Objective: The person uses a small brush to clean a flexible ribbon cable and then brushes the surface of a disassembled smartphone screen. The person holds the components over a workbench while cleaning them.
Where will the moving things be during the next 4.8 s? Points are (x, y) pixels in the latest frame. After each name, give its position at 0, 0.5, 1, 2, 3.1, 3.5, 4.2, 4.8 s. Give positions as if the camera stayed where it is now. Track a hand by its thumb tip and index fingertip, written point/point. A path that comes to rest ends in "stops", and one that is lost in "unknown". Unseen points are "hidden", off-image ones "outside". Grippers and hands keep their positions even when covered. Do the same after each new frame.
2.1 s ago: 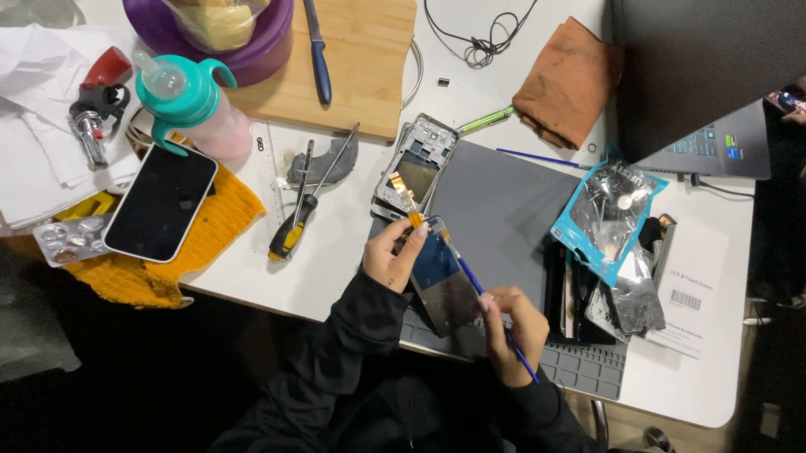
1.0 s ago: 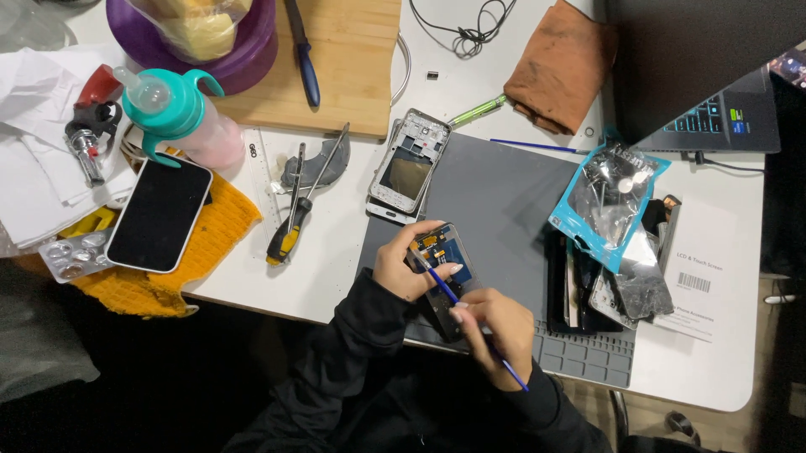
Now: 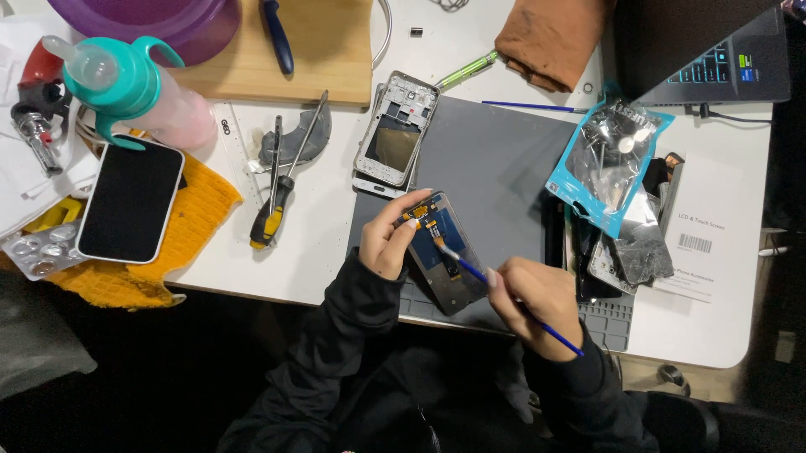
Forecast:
blue-handled paintbrush: (509, 296) (516, 326) (528, 326) (533, 338) (524, 331) (523, 342) (507, 299) (509, 266)
left hand: (410, 227)/(424, 197) (424, 221)/(421, 192) (434, 230)/(422, 194) (431, 227)/(423, 194) (417, 203)/(432, 205) (415, 208)/(432, 204) (412, 206)/(429, 202) (425, 216)/(432, 200)
right hand: (484, 272)/(502, 306) (500, 305)/(522, 335) (513, 302)/(536, 337) (514, 313)/(543, 344) (496, 308)/(516, 333) (496, 321)/(521, 344) (487, 280)/(501, 303) (490, 257)/(499, 269)

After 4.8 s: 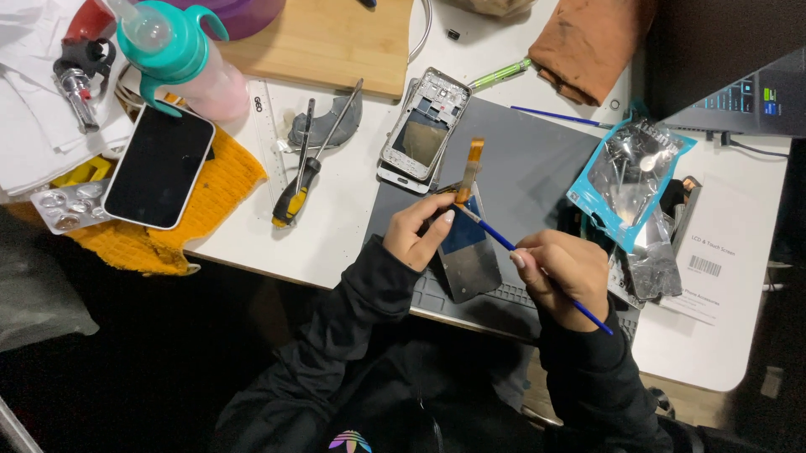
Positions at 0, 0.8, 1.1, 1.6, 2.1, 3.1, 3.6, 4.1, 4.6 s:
blue-handled paintbrush: (531, 267) (570, 267) (573, 264) (565, 236) (598, 280) (504, 289) (485, 279) (507, 277) (500, 283)
left hand: (450, 212)/(457, 197) (465, 218)/(457, 217) (458, 212)/(471, 192) (454, 217)/(471, 199) (425, 212)/(429, 186) (420, 221)/(421, 216) (419, 217)/(421, 212) (433, 247)/(438, 237) (434, 264)/(436, 257)
right hand: (515, 256)/(521, 269) (553, 239)/(553, 271) (559, 236)/(550, 264) (556, 204)/(540, 229) (604, 254)/(595, 286) (503, 271)/(488, 288) (494, 259)/(474, 284) (484, 258)/(490, 278) (477, 263)/(502, 292)

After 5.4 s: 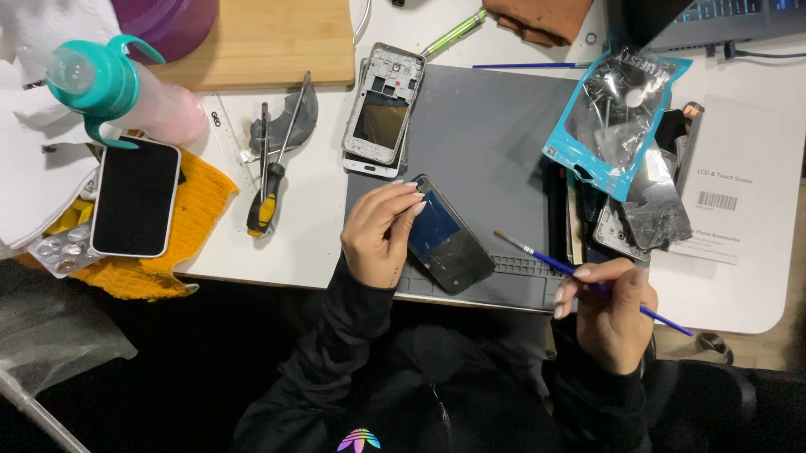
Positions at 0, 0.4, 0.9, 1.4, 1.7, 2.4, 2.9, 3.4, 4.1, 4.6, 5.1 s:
blue-handled paintbrush: (592, 283) (527, 267) (520, 325) (490, 316) (496, 293) (578, 237) (548, 235) (553, 225) (510, 246) (493, 242) (505, 238)
phone screen panel with ribbon cable: (442, 235) (471, 256) (457, 297) (471, 259) (464, 251) stops
left hand: (417, 202)/(419, 197) (463, 243)/(468, 233) (419, 324)/(418, 292) (461, 293)/(435, 234) (443, 253)/(437, 220) (492, 338)/(464, 245) (461, 314)/(447, 243) (462, 312)/(446, 244) (454, 322)/(447, 303) (389, 290)/(385, 285) (381, 308)/(391, 328)
right hand: (639, 273)/(585, 280) (496, 279)/(516, 273) (487, 329)/(517, 341) (469, 311)/(482, 328) (472, 307)/(480, 305) (570, 232)/(547, 222) (541, 232)/(519, 225) (547, 218)/(522, 218) (506, 246)/(493, 241) (488, 237)/(471, 236) (503, 232)/(484, 233)

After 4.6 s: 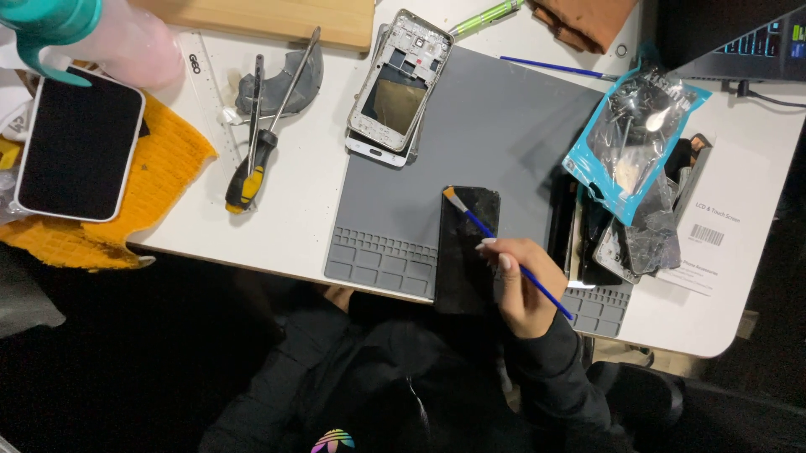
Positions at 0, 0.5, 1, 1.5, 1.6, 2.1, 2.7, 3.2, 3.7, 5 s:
blue-handled paintbrush: (509, 253) (522, 250) (509, 263) (520, 261) (509, 266) (536, 263) (529, 261) (528, 252) (534, 251) (538, 229)
left hand: (366, 275)/(361, 268) (365, 300)/(373, 321) (448, 254)/(451, 250) (459, 254)/(456, 225) (459, 255)/(456, 228) (451, 252)/(448, 241) (450, 248)/(445, 244) (449, 250)/(443, 244) (446, 249)/(442, 245) (439, 245)/(435, 248)
right hand: (506, 248)/(485, 244) (522, 245)/(498, 242) (507, 260)/(486, 255) (517, 257)/(503, 246) (498, 263)/(487, 253) (531, 261)/(514, 250) (521, 257)/(502, 251) (522, 246)/(504, 242) (526, 243)/(507, 241) (542, 226)/(519, 236)

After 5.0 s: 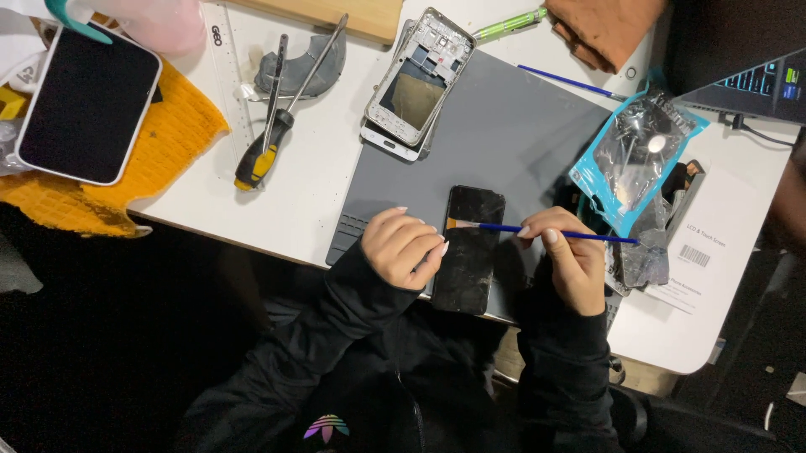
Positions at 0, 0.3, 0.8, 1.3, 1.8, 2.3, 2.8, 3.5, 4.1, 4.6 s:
blue-handled paintbrush: (543, 232) (544, 231) (544, 246) (546, 247) (541, 246) (535, 265) (536, 283) (552, 236) (546, 236) (540, 308)
right hand: (548, 228)/(523, 237) (551, 226)/(526, 235) (547, 244)/(524, 251) (546, 245)/(524, 252) (542, 244)/(521, 256) (536, 263)/(513, 274) (530, 283)/(511, 293) (556, 234)/(529, 233) (542, 227)/(518, 227) (531, 307)/(506, 301)

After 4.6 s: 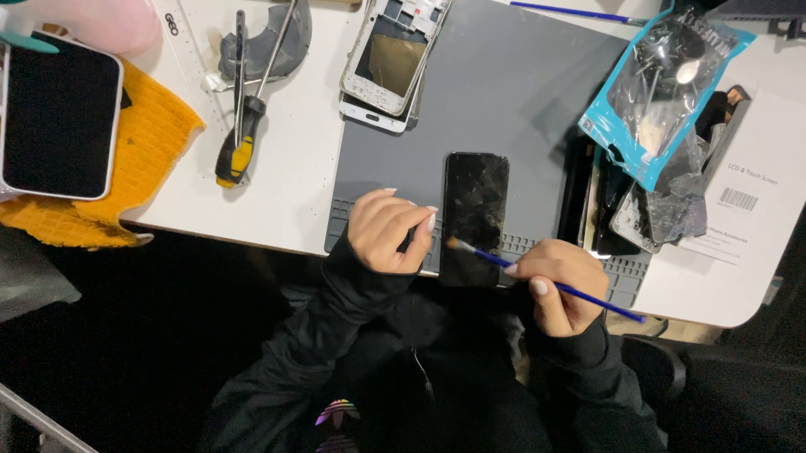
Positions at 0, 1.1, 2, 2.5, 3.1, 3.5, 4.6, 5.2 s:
blue-handled paintbrush: (547, 281) (550, 317) (574, 218) (575, 212) (569, 210) (553, 195) (541, 219) (566, 268)
left hand: (431, 217)/(431, 214) (430, 216)/(431, 212) (431, 216)/(431, 213) (430, 215)/(433, 213) (428, 215)/(430, 213) (428, 215)/(429, 213) (424, 217)/(426, 213) (423, 335)/(455, 331)
right hand: (535, 281)/(508, 275) (539, 318)/(514, 313) (554, 209)/(537, 199) (562, 210)/(540, 196) (553, 202)/(531, 202) (537, 187)/(518, 186) (532, 218)/(511, 213) (559, 269)/(543, 264)

